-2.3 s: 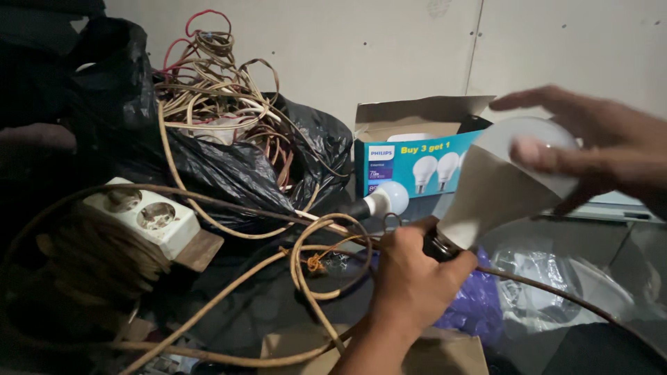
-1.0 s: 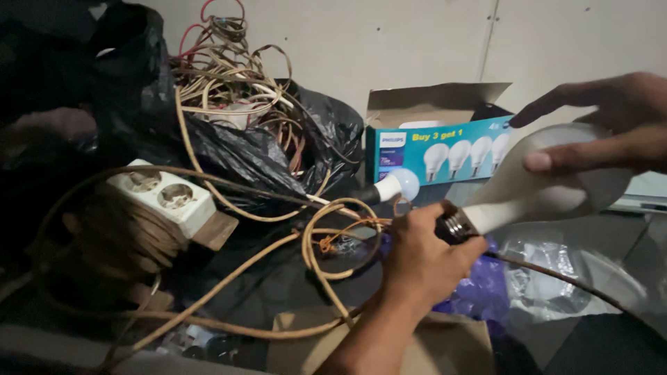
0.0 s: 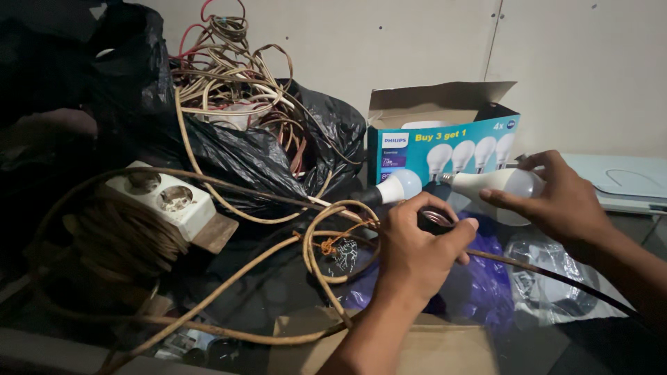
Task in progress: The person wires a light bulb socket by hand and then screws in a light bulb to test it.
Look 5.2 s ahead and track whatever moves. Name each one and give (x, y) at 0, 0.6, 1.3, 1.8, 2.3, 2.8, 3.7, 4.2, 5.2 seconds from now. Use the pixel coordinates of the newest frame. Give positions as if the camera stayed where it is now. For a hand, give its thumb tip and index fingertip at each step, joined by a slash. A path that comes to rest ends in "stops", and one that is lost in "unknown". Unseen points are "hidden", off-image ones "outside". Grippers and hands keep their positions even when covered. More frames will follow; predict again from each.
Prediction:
large white light bulb: (505, 194) (519, 204) stops
small white light bulb: (400, 187) (405, 184) (454, 171) (504, 155) (510, 164) (501, 164) (499, 162) (510, 162) (533, 149)
black bulb socket with red wires: (435, 220) (434, 218) (428, 225) hidden hidden hidden hidden hidden (442, 242)
plain black bulb socket: (369, 198) (369, 198) (404, 192) (428, 180) (420, 183) (417, 187) (412, 196) (418, 193) (420, 194)
looped beige cable: (310, 245) (308, 246) (324, 236) (334, 233) (332, 235) (326, 241) stops
left hand: (475, 223)/(457, 225) (474, 218)/(459, 218) (410, 170)/(431, 189) (455, 198)/(428, 165) (444, 199)/(425, 173) (443, 196)/(425, 180) (439, 200)/(413, 181) (442, 199)/(421, 181) (441, 199)/(422, 187)
right hand: (486, 199)/(530, 172) (416, 195)/(390, 173) (451, 158)/(440, 157) (469, 166)/(473, 135) (480, 201)/(450, 147) (480, 193)/(452, 135) (477, 211)/(455, 142) (473, 211)/(451, 158) (487, 192)/(482, 137)

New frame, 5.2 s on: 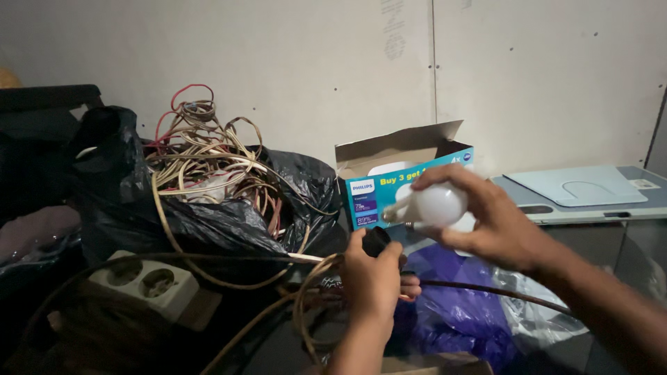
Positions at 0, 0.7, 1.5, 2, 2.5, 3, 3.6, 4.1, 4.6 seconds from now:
small white light bulb: (434, 205) (435, 186) (432, 177) (438, 194) (424, 207) (427, 216) (424, 211) (421, 211) (425, 218)
black bulb socket with red wires: (406, 283) (405, 273) (401, 227) (433, 249) (393, 247) (388, 243) (389, 241) (387, 243) (388, 249)
plain black bulb socket: (375, 242) (337, 249) stops
looped beige cable: (299, 302) (290, 300) (286, 298) (292, 301) (286, 306) (282, 310) (279, 311) stops
left hand: (398, 242)/(381, 232) (446, 285)/(416, 257) (435, 218)/(410, 213) (453, 254)/(433, 254) (417, 256)/(408, 253) (411, 265)/(404, 259) (409, 258)/(402, 252) (410, 257)/(401, 252) (412, 261)/(404, 256)
right hand: (429, 234)/(415, 186) (450, 170)/(431, 167) (438, 188)/(431, 142) (420, 193)/(431, 162) (430, 202)/(418, 181) (436, 204)/(425, 200) (442, 216)/(419, 179) (437, 208)/(426, 182) (438, 192)/(432, 191)

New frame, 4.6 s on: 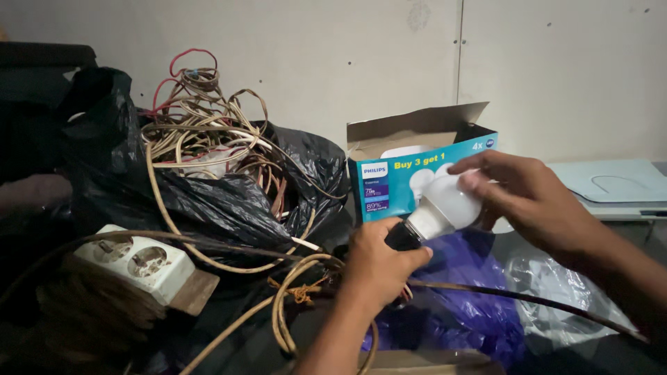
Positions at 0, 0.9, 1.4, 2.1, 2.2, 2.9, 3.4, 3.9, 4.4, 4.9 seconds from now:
small white light bulb: (446, 205) (443, 206) (442, 201) (449, 204) (444, 201) (455, 172) (455, 177) (466, 185) (481, 187) (488, 194)
black bulb socket with red wires: (402, 237) (400, 234) (399, 235) (400, 236) (399, 234) (427, 218) (427, 213) (434, 221) (439, 224) (438, 226)
left hand: (429, 252)/(420, 246) (428, 251)/(417, 238) (425, 250)/(413, 244) (431, 254)/(422, 236) (434, 249)/(422, 232) (461, 209)/(442, 206) (469, 217)/(447, 203) (466, 226)/(442, 216) (469, 232)/(437, 213) (466, 241)/(450, 222)
right hand: (464, 177)/(454, 175) (453, 205)/(439, 177) (466, 184)/(457, 170) (471, 176)/(447, 180) (452, 227)/(434, 178) (442, 192)/(427, 147) (454, 187)/(436, 153) (466, 217)/(427, 175) (498, 223)/(459, 184) (495, 228)/(456, 181)

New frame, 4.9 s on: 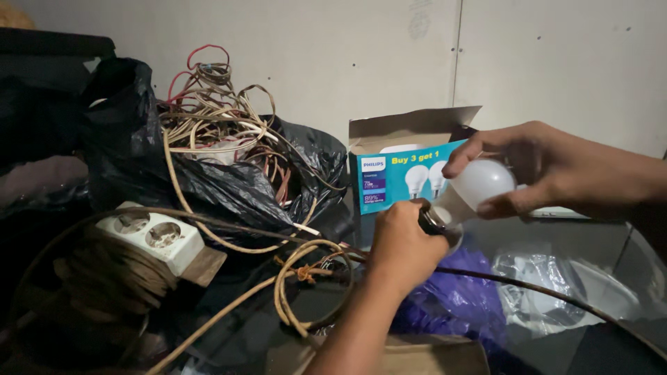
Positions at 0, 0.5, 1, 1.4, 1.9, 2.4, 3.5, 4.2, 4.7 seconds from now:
small white light bulb: (477, 191) (464, 182) (463, 174) (463, 193) (456, 224) (503, 256) (449, 250) stops
black bulb socket with red wires: (431, 221) (422, 212) (383, 203) (392, 207) (395, 208) (405, 187) (421, 200) (454, 182) (443, 183)
left hand: (457, 235)/(443, 218) (447, 232)/(429, 217) (414, 212)/(398, 218) (422, 216)/(412, 216) (415, 213)/(412, 206) (439, 191)/(420, 189) (446, 214)/(423, 180) (421, 187)/(400, 187) (426, 186)/(429, 182)
right hand: (483, 222)/(449, 179) (458, 193)/(462, 175) (468, 155)/(459, 171) (459, 178)/(454, 186) (455, 206)/(458, 210) (467, 263)/(498, 234) (434, 198)/(431, 194) (455, 170)/(466, 177) (459, 173)/(458, 179)

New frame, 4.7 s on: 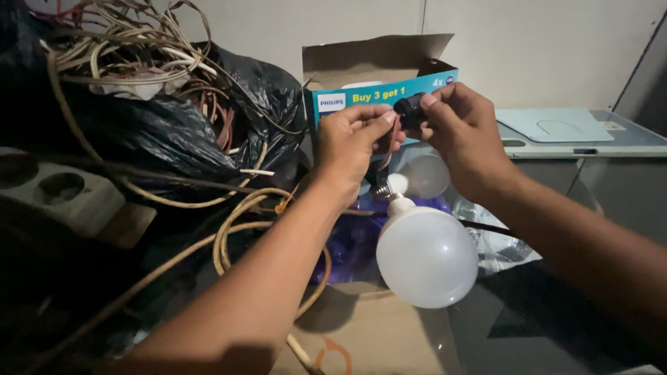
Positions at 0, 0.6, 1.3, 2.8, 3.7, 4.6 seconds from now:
left hand: (391, 114)/(395, 111) (389, 116)/(387, 113) (391, 116)/(385, 110) (388, 120)/(390, 129) (387, 122)/(392, 128) (389, 122)/(386, 109)
right hand: (429, 97)/(427, 105) (430, 105)/(426, 110) (430, 106)/(430, 111) (426, 107)/(424, 108) (426, 108)/(423, 113) (418, 113)/(411, 108)

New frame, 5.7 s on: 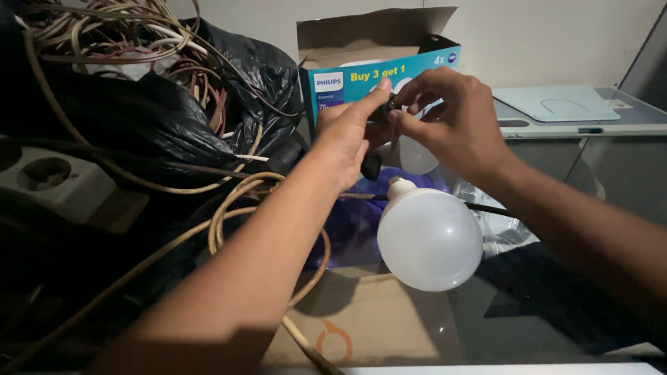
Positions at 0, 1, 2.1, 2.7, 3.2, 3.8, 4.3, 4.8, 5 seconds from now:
left hand: (385, 87)/(389, 101) (379, 85)/(391, 107) (370, 80)/(387, 99) (366, 84)/(379, 98) (363, 85)/(371, 97) (369, 85)/(379, 96) (365, 80)/(381, 93) (377, 85)/(389, 102) (378, 84)/(387, 108)
right hand: (395, 117)/(400, 104) (400, 116)/(403, 105) (393, 121)/(399, 107) (391, 120)/(396, 112) (388, 117)/(392, 114) (389, 114)/(397, 110) (393, 103)/(398, 108) stops

